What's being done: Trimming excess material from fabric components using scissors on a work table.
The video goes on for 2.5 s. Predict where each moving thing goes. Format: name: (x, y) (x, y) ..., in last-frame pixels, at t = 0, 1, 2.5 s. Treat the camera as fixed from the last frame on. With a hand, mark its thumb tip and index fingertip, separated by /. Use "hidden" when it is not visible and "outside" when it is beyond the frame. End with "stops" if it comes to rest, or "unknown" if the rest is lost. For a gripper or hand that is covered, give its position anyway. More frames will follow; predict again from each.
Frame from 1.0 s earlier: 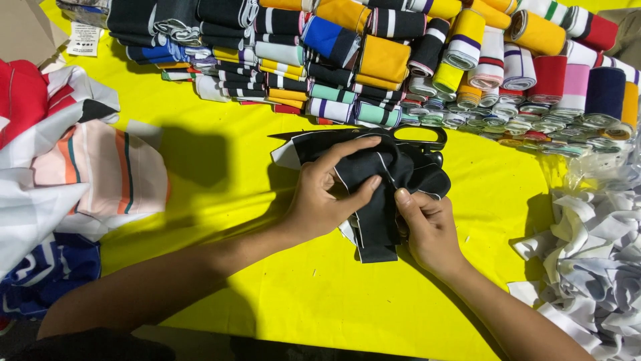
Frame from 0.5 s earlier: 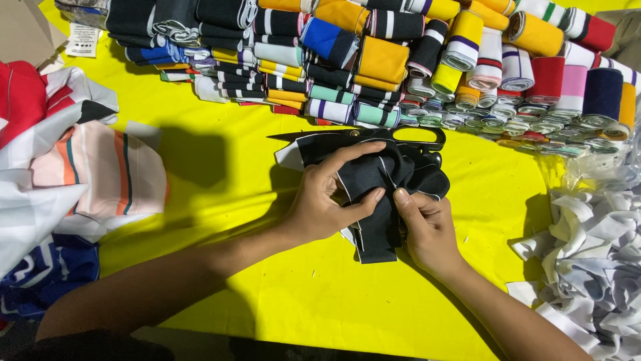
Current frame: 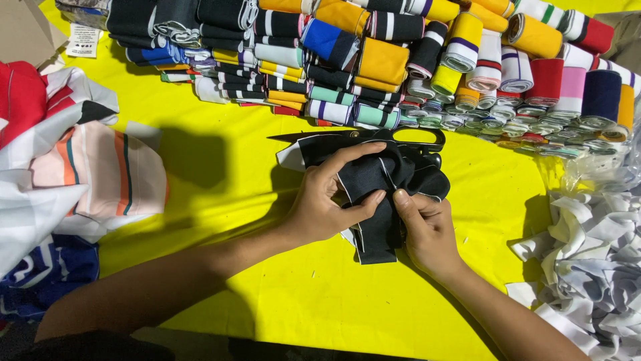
right hand: (409, 201)/(394, 216) (407, 197)/(392, 215) (397, 194)/(381, 205)

